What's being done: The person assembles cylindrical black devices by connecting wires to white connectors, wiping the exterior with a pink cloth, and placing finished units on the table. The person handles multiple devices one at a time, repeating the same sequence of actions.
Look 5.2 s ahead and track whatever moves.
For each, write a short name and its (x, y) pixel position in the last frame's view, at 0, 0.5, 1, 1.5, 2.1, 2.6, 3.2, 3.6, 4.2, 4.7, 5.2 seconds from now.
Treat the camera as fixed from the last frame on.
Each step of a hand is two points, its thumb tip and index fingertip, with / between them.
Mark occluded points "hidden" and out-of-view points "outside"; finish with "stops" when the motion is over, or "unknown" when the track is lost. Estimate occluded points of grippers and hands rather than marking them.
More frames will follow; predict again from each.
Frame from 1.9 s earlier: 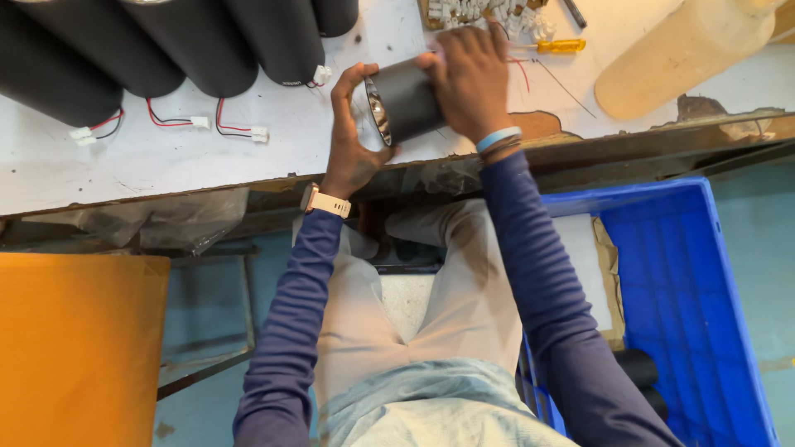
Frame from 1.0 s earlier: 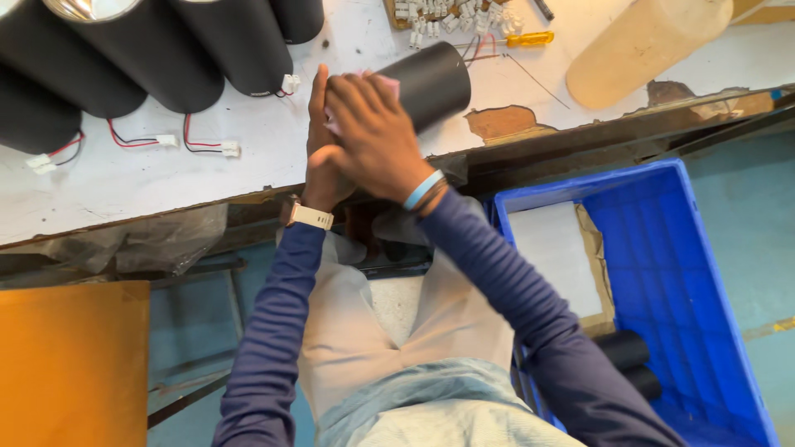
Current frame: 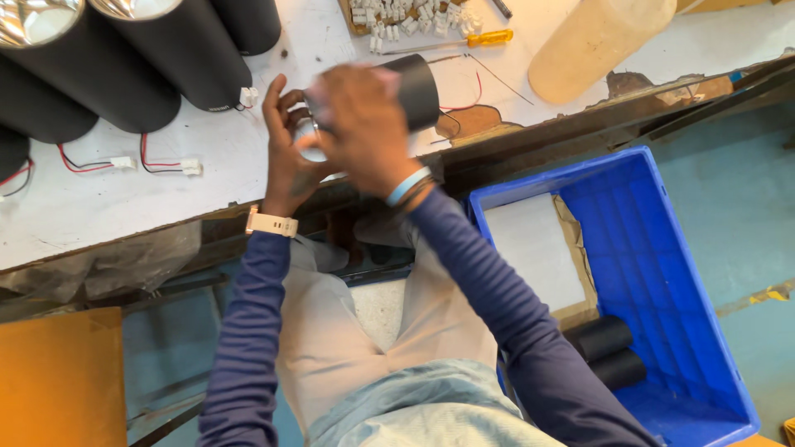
black cylindrical device: (391, 99) (340, 124) (349, 123) (357, 144) (306, 96) (289, 61) stops
pink cloth: (354, 87) (380, 77) (389, 80) (442, 81) (489, 82) stops
left hand: (352, 146)/(281, 80) (351, 171)/(299, 110) (350, 171)/(276, 83) (358, 197)/(291, 122) (321, 125)/(241, 26) (343, 99)/(315, 64) (349, 145)/(353, 142) (379, 167)/(392, 150) (348, 139)/(342, 132) (366, 144)/(370, 124) (373, 136)/(369, 132)
right hand: (311, 140)/(325, 86) (324, 111)/(332, 98) (367, 100)/(387, 65) (384, 72)/(407, 87) (371, 126)/(374, 110) (372, 144)/(378, 136) (370, 123)/(374, 119) (393, 126)/(401, 116) (365, 106)/(375, 101) (420, 44)/(429, 31) (418, 53)/(424, 23)

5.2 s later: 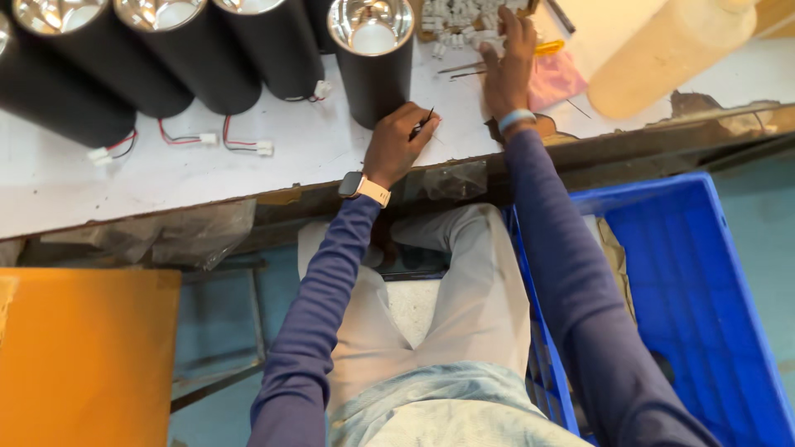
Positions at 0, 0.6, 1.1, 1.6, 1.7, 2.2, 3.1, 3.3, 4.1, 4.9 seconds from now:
black cylindrical device: (373, 60) (373, 60) (373, 60) (373, 60) (373, 60) (373, 60) (373, 60) (373, 60) (301, 60) hidden
black cylindrical device: (642, 406) (642, 406) (642, 406) (642, 406) (642, 406) (642, 406) (642, 406) (642, 406) (642, 406) (532, 389)
small white wire connector: hidden (446, 101) (445, 109) (446, 100) (445, 98) (436, 109) (431, 113) (431, 107) hidden hidden
left hand: (435, 123)/(432, 120) (416, 110)/(416, 110) (420, 114)/(420, 115) (413, 114)/(414, 99) (407, 111)/(410, 97) (416, 115)/(415, 112) (421, 123)/(414, 123) (419, 116)/(414, 114) (377, 92)/(376, 91) (399, 116)/(394, 108)
right hand: (483, 50)/(494, 22) (442, 111)/(440, 99) (441, 114)/(441, 103) (442, 108)/(443, 93) (446, 104)/(445, 89) (439, 111)/(434, 106) (430, 122)/(427, 109) (429, 112)/(429, 99) (487, 192)/(483, 190) (531, 367)/(570, 413)

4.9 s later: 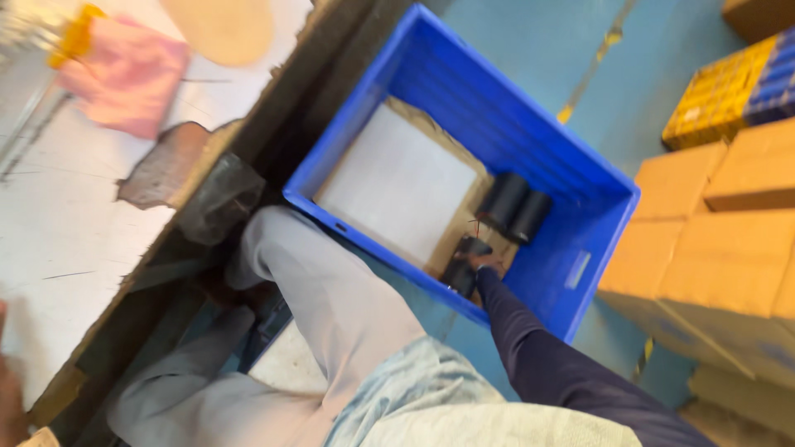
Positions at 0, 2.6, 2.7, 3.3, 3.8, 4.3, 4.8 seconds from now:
black cylindrical device: (466, 264) outside outside outside outside outside outside
pink cloth: (127, 75) hidden hidden hidden outside outside outside
translucent plastic pump bottle: (224, 25) hidden outside outside outside outside outside
left hand: (73, 205)/(57, 200) (96, 228)/outside (102, 222)/outside (103, 222)/outside (112, 221)/outside (102, 224)/outside (56, 213)/outside

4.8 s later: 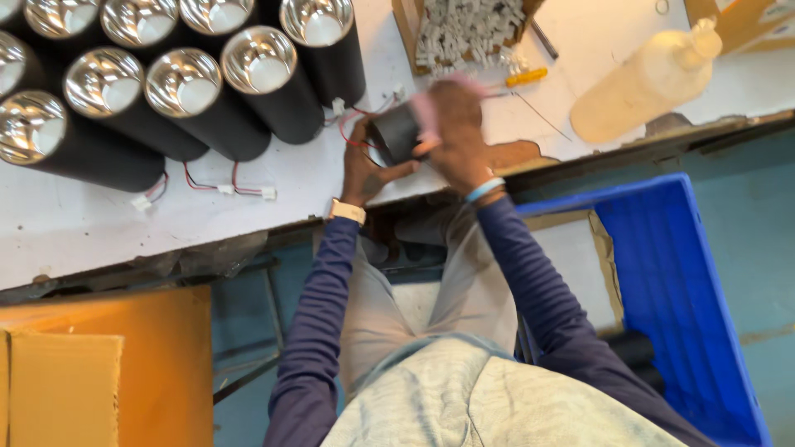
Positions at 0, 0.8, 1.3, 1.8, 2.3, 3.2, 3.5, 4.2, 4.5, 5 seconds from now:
black cylindrical device: (410, 129) (459, 100) (460, 125) (454, 134) (452, 135) (452, 143) (443, 148) (408, 159) (424, 159) (424, 159)
pink cloth: (437, 106) (422, 110) (416, 132) (422, 138) (410, 142) (394, 145) (476, 99) (548, 121) stops
small white wire connector: hidden hidden hidden hidden hidden hidden hidden hidden (499, 89) (455, 208)
left hand: (413, 165)/(382, 118) (421, 161)/(393, 108) (428, 178)/(382, 118) (423, 184)/(384, 125) (415, 175)/(379, 123) (423, 181)/(376, 120) (425, 191)/(389, 134) (387, 213)/(354, 186) (388, 226)/(379, 217) (417, 213)/(418, 204)
right hand: (414, 137)/(432, 83) (399, 150)/(414, 93) (395, 163)/(413, 107) (409, 157)/(418, 112) (392, 170)/(405, 118) (380, 166)/(397, 124) (476, 111)/(465, 98) (469, 79)/(466, 58) (491, 89)/(499, 81) (452, 213)/(458, 202)

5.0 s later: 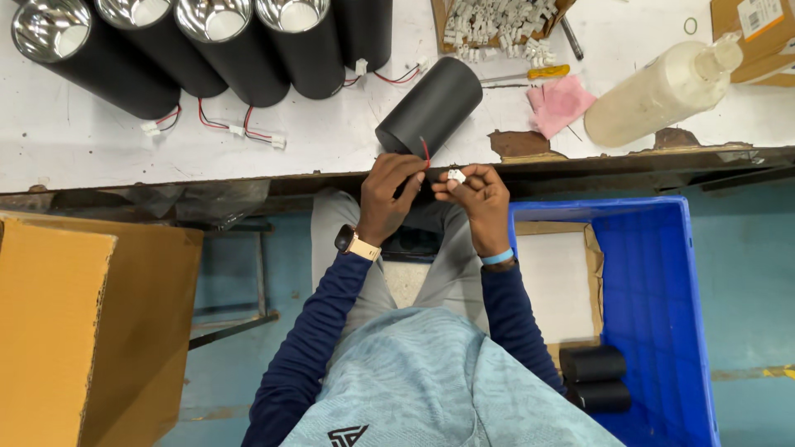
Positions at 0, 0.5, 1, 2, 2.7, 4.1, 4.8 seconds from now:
small white wire connector: (456, 178) (429, 187) (450, 160) (431, 180) (450, 173) (454, 163) (457, 165)
left hand: (418, 173)/(421, 165) (390, 206)/(411, 178) (385, 197)/(409, 180) (418, 169)/(411, 149) (423, 179)/(423, 169) stops
right hand: (453, 182)/(461, 172) (424, 195)/(434, 182) (446, 168)/(455, 159) (428, 182)/(428, 168) (447, 178)/(444, 163) (447, 167)/(441, 162) (449, 169)/(448, 161)

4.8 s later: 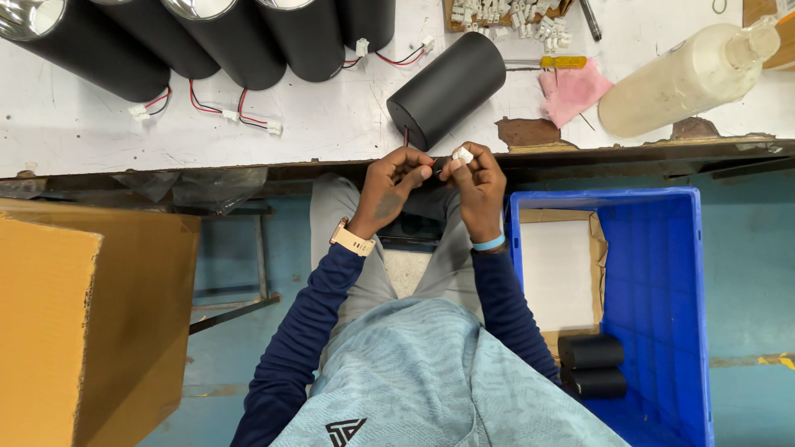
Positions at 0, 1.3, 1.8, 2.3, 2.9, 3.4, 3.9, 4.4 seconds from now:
black cylindrical device: (446, 91) (446, 91) (446, 91) (432, 80) (341, 98) (259, 60) stops
black cylindrical device: (591, 350) (591, 350) (591, 350) (591, 350) (591, 350) (591, 350) (620, 352) (594, 369)
small white wire connector: (462, 155) (445, 167) (444, 174) (404, 191) (344, 176) (305, 166) hidden hidden
left hand: (428, 171)/(430, 163) (428, 175)/(427, 170) (432, 179)/(429, 174) (429, 138)/(412, 110) (369, 149)/(289, 101) (307, 111)/(233, 97) (322, 124)/(273, 91) (387, 155)/(379, 134)
right hand: (455, 161)/(454, 152) (446, 172)/(440, 160) (438, 174)/(437, 170) (452, 178)/(454, 159) (460, 207)/(460, 196) (482, 212)/(483, 203) (573, 321)/(586, 336) (581, 346)/(588, 382)

